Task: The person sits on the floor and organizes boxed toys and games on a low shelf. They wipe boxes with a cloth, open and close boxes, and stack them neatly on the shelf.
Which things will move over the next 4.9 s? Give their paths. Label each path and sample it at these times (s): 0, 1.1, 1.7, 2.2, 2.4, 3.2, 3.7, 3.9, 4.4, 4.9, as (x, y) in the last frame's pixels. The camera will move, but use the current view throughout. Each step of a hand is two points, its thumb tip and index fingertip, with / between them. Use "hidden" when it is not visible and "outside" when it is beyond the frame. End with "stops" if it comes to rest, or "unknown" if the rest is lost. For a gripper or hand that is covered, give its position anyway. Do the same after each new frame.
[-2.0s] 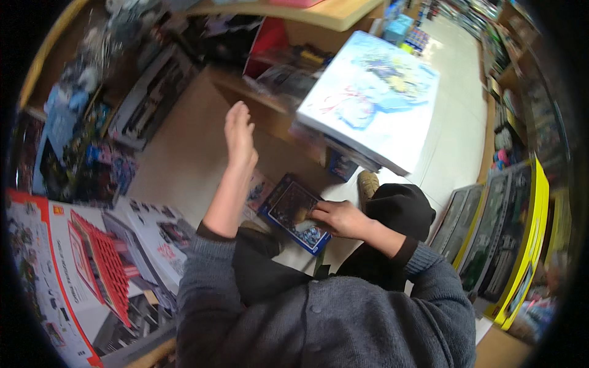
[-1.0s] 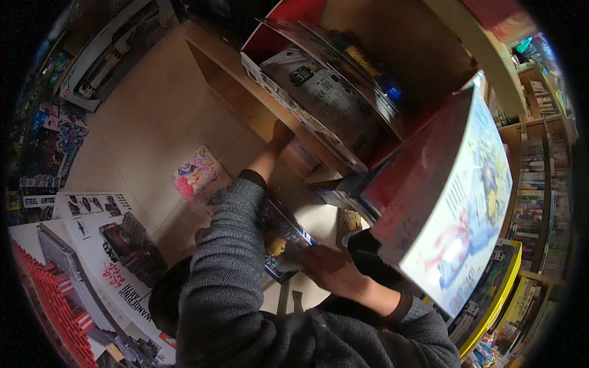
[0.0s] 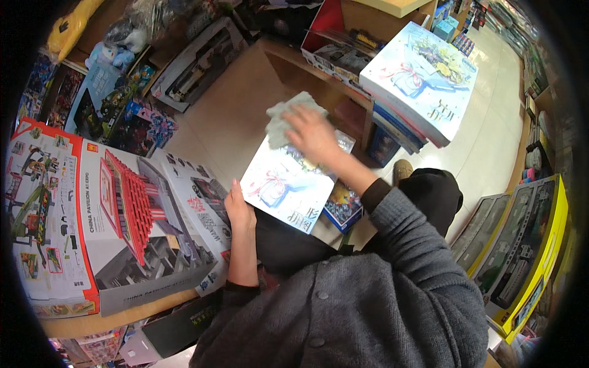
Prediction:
gray-green cleaning cloth: (290, 118) (334, 177) (348, 184) (351, 171) (355, 168) (349, 160) (283, 140) (273, 148) (298, 156) (277, 179)
white puzzle box with blue bouquet: (296, 177) (275, 98) (430, 71) (436, 89) stops
pink puzzle box: (350, 112) (350, 112) (350, 112) (350, 112) (350, 112) (356, 115) (312, 125) (310, 152) (280, 155) (262, 124)
left hand: (234, 180)/(247, 175) (211, 145)/(230, 133) (359, 31)/(374, 53) (310, 93)/(310, 101) (340, 107)/(334, 111) (350, 104)/(344, 98) (265, 145)/(272, 143) (255, 168)/(262, 163) (238, 174)/(249, 169) (252, 177)/(265, 164)
right hand: (289, 132)/(287, 114) (362, 190)/(358, 184) (365, 195)/(362, 187) (369, 175)/(360, 173) (376, 175)/(365, 172) (359, 166)/(351, 157) (289, 172)/(278, 157) (271, 161)/(261, 141) (310, 179)/(298, 166) (296, 217)/(286, 217)

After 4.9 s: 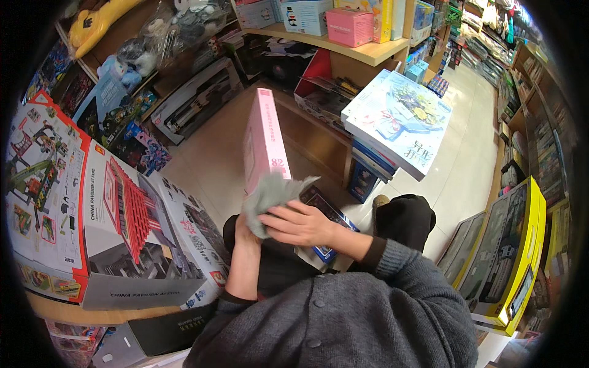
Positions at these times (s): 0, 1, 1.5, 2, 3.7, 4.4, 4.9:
gray-green cleaning cloth: (271, 196) (355, 225) (393, 183) (367, 198) (270, 144) (276, 140) (274, 136)
pink puzzle box: (265, 147) (377, 111) (406, 101) stops
black display box of carded toys: (274, 60) (274, 60) (274, 60) (274, 60) (281, 73) (286, 74) (279, 72)
left hand: (247, 198)/(259, 188) (306, 104)/(319, 114) (364, 85)/(360, 90) (329, 118)/(330, 114) (257, 134)/(265, 133) (262, 132)/(272, 129) (263, 127)/(270, 125)
right hand: (286, 230)/(278, 229) (361, 198)/(351, 202) (413, 164)/(406, 173) (380, 180)/(377, 184) (283, 96)/(274, 95) (300, 46)/(305, 49) (282, 45)/(288, 45)

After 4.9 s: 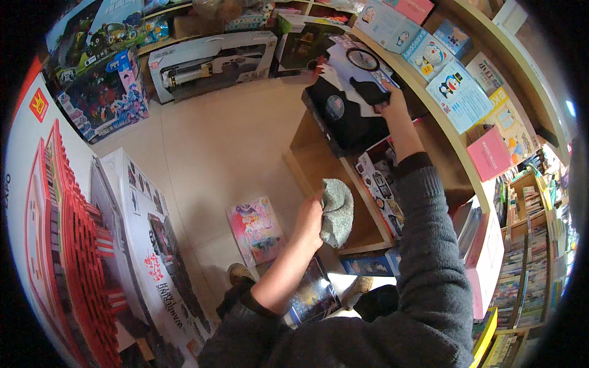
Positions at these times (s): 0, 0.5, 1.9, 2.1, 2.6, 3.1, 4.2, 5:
gray-green cleaning cloth: (337, 212) (339, 211) (315, 205) (311, 179) (306, 150) (307, 148) (270, 229) (306, 199)
black display box of carded toys: (350, 103) (349, 102) (352, 110) (352, 110) (352, 109) (351, 113) (306, 188) (323, 157)
left hand: (325, 189)/(337, 192) (329, 189)/(343, 194) (295, 182)/(312, 186) (297, 154)/(301, 160) (310, 119)/(314, 125) (312, 125)/(313, 129) (274, 217)/(275, 215) (314, 181)/(316, 179)
right hand: (381, 80)/(383, 82) (355, 110)/(381, 105) (323, 153)/(327, 148) (339, 176)/(339, 171) (348, 185)/(346, 181) (349, 160)/(342, 160) (308, 239)/(309, 233) (326, 221)/(328, 214)

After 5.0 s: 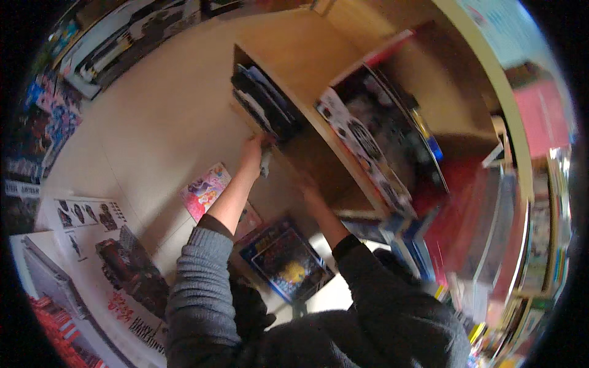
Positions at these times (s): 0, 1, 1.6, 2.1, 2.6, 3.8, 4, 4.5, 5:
gray-green cleaning cloth: (265, 159) (341, 172) (284, 199) (221, 284) (245, 258) (246, 259) (236, 270) (229, 289) (223, 279)
red cardboard display box: (391, 133) (392, 130) (356, 125) (278, 221) (301, 225) (286, 211) (266, 225) (257, 245) (266, 230)
blister-packed blue and yellow toy: (420, 127) (420, 127) (420, 127) (420, 127) (420, 127) (420, 127) (420, 127) (258, 242) (253, 204)
left hand: (270, 134)/(274, 129) (343, 140)/(346, 145) (276, 170)/(277, 175) (217, 259)/(214, 264) (247, 236)/(247, 239) (249, 244)/(252, 242) (230, 250)/(233, 249) (218, 269)/(207, 254) (217, 257)/(201, 237)
right hand: (298, 181)/(300, 169) (320, 269)/(317, 260) (440, 318)/(432, 310) (432, 283)/(425, 267) (328, 254)/(321, 238) (325, 224)/(327, 217) (310, 243)/(316, 234) (273, 239)/(271, 231) (276, 234)/(274, 225)

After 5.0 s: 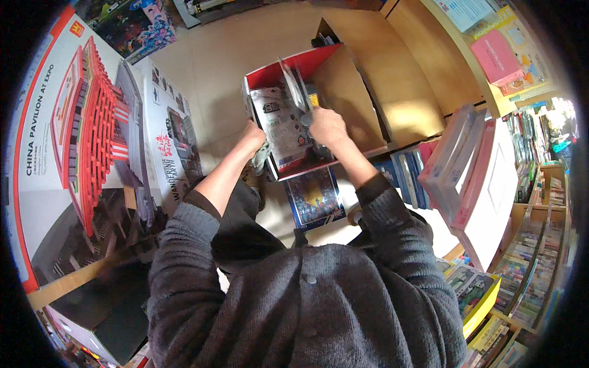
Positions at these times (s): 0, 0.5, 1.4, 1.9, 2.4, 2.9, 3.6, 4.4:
gray-green cleaning cloth: (261, 155) (214, 157) (258, 154) (265, 147) (283, 152) (268, 145) (237, 135) (227, 123)
red cardboard display box: (313, 112) (268, 124) (300, 126) (311, 113) (321, 109) (325, 88) (262, 93) (265, 70)
blister-packed blue and yellow toy: (308, 103) (269, 115) (293, 116) (335, 132) (302, 107) (310, 91) (323, 62) (360, 92)
left hand: (268, 131)/(261, 119) (221, 132)/(223, 120) (254, 130)/(246, 108) (260, 124)/(252, 104) (275, 130)/(260, 109) (271, 127)/(268, 123) (229, 111)/(230, 114) (217, 101)/(217, 95)
right hand: (317, 123)/(317, 121) (273, 125)/(275, 124) (300, 128)/(302, 128) (349, 112)/(355, 112) (303, 123)/(306, 125) (323, 106)/(332, 101) (350, 79)/(355, 74) (343, 100)/(359, 83)

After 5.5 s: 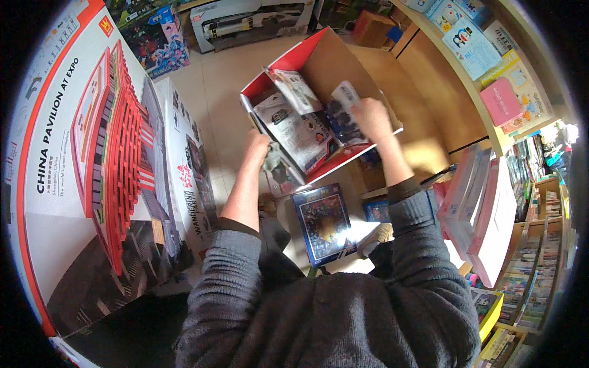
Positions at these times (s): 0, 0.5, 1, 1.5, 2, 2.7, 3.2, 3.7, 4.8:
gray-green cleaning cloth: (275, 162) (272, 160) (257, 163) (295, 171) (273, 161) (291, 192) hidden hidden hidden
red cardboard display box: (318, 109) (316, 111) (317, 129) (342, 114) (328, 125) (336, 183) (335, 220) (334, 226) (334, 226)
blister-packed blue and yellow toy: (345, 115) (311, 127) (350, 153) (372, 110) (373, 131) (348, 212) (340, 250) (332, 263) (348, 275)
left hand: (264, 138)/(265, 138) (264, 135)/(263, 135) (250, 141)/(250, 141) (289, 138)/(286, 137) (265, 132)/(264, 131) (295, 158)/(297, 154) (298, 192)/(297, 193) (327, 241)/(325, 237) (332, 246)/(332, 246)
right hand: (354, 110)/(360, 112) (313, 148)/(316, 149) (359, 154)/(366, 159) (375, 96)/(382, 97) (386, 104)/(386, 96) (332, 190)/(339, 180) (332, 223)/(332, 221) (335, 232)/(333, 230) (344, 248)/(346, 243)

